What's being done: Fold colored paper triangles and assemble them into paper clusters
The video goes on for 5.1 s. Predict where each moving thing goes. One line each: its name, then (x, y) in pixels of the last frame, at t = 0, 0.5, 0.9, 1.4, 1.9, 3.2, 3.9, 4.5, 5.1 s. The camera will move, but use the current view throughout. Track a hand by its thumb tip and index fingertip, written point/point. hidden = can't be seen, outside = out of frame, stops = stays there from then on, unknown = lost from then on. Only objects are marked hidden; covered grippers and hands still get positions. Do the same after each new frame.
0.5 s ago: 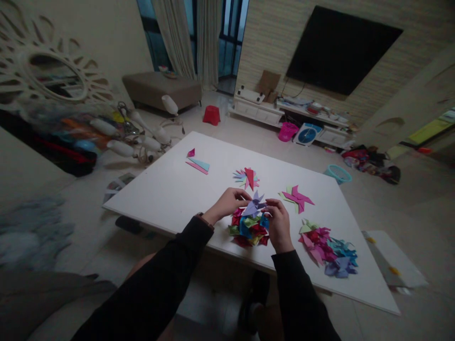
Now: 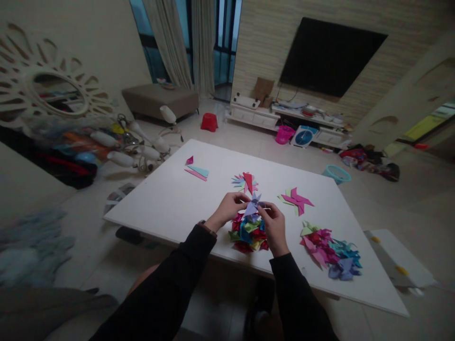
lavender origami piece: (252, 206) (250, 206) (255, 206) (299, 214) (350, 254) hidden hidden hidden hidden
light blue folded paper triangle: (200, 171) (200, 171) (200, 171) (200, 171) (200, 171) (190, 169) (209, 184) (237, 204) (250, 216)
left hand: (255, 206)/(251, 203) (252, 207)/(248, 204) (254, 206)/(250, 202) (249, 208)/(247, 204) (243, 201)/(243, 198) (197, 179)/(201, 176) (199, 182)/(203, 176) (238, 198)/(238, 203) (256, 203)/(254, 207)
right hand: (258, 206)/(259, 205) (255, 206)/(255, 209) (262, 203)/(262, 207) (306, 218)/(304, 219) (357, 256)/(362, 259) (194, 174)/(198, 172) unknown

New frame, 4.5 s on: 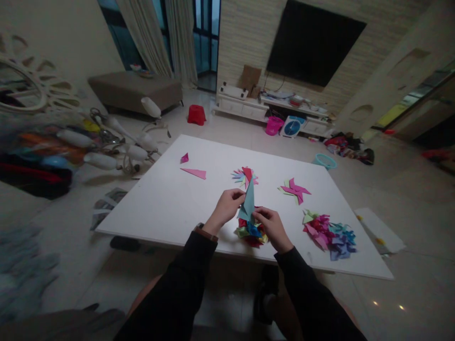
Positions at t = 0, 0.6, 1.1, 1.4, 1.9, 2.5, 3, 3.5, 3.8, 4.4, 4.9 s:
light blue folded paper triangle: (249, 202) (264, 212) (260, 206) (267, 213) (257, 192) (241, 188) (242, 188) (251, 168) (246, 172) stops
left hand: (250, 196)/(250, 200) (269, 199)/(265, 202) (251, 193)/(247, 186) (261, 212)/(262, 211) (258, 197)/(256, 199) (242, 189)/(241, 196) (240, 196)/(242, 197) (244, 196)/(247, 197) (246, 195)/(248, 196) (237, 189)/(240, 191) (224, 178)/(228, 183)
right hand: (252, 212)/(252, 216) (266, 209)/(265, 209) (270, 207)/(268, 205) (270, 209)/(268, 202) (259, 208)/(261, 210) (266, 205)/(268, 204) (259, 202)/(257, 202) (259, 171)/(259, 174) (253, 177)/(253, 177) (237, 175)/(237, 176) (195, 176)/(199, 173)

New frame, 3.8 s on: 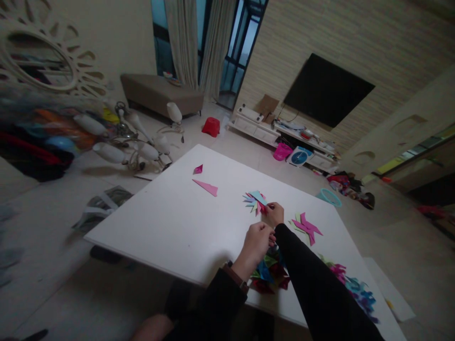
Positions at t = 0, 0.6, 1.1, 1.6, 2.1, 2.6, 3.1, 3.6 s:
pink folded paper triangle: (208, 188) (208, 188) (207, 187) (236, 211) (288, 253) (284, 224) (285, 245) (282, 213)
left hand: (271, 231)/(275, 234) (264, 223)/(267, 226) (257, 210)/(260, 217) (250, 210)/(254, 213) (286, 260)/(289, 260) (301, 241)/(289, 235) (298, 254)/(302, 252) (292, 221)/(293, 219)
right hand: (268, 205)/(267, 205) (251, 199)/(251, 200) (208, 192)/(212, 190) unknown

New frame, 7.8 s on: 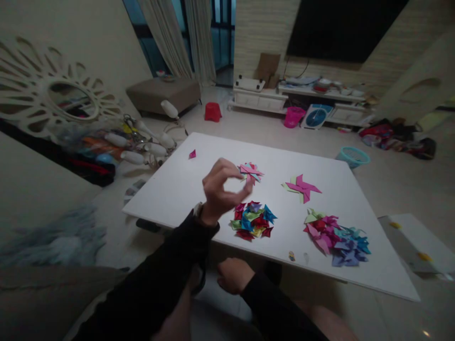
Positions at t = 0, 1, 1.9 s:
magenta foil origami boat: (193, 154) (210, 161) (258, 209)
left hand: (246, 184)/(239, 185) (206, 166)/(207, 164) (250, 210)/(254, 210)
right hand: (221, 282)/(222, 278) (220, 256)/(220, 254) (266, 212)/(263, 211)

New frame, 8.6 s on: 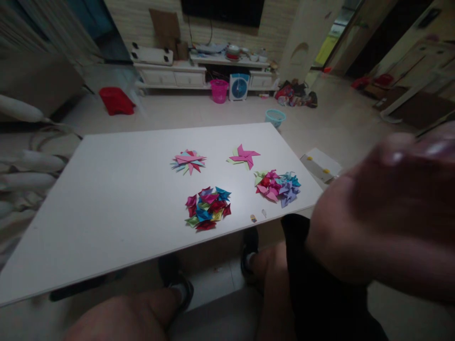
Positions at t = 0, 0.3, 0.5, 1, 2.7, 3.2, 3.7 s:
bunch of multicolored foil origami boats: (208, 208) (208, 208) (208, 208) (202, 205) (139, 196) (60, 197) (59, 204)

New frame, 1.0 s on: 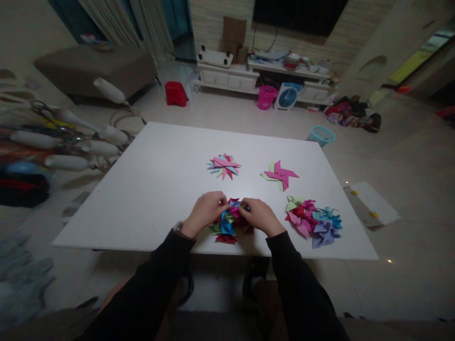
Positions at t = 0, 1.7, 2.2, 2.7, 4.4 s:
bunch of multicolored foil origami boats: (230, 220) (177, 189) (123, 174) (121, 181) (121, 181)
blue foil origami boat: hidden (194, 214) (194, 214) (189, 215) (95, 206)
left hand: (229, 205)/(226, 207) (191, 252)/(197, 248) unknown
right hand: (240, 209)/(241, 208) (174, 198)/(177, 181) (126, 172)/(128, 161) (163, 178)/(165, 173) (230, 191)/(233, 182)

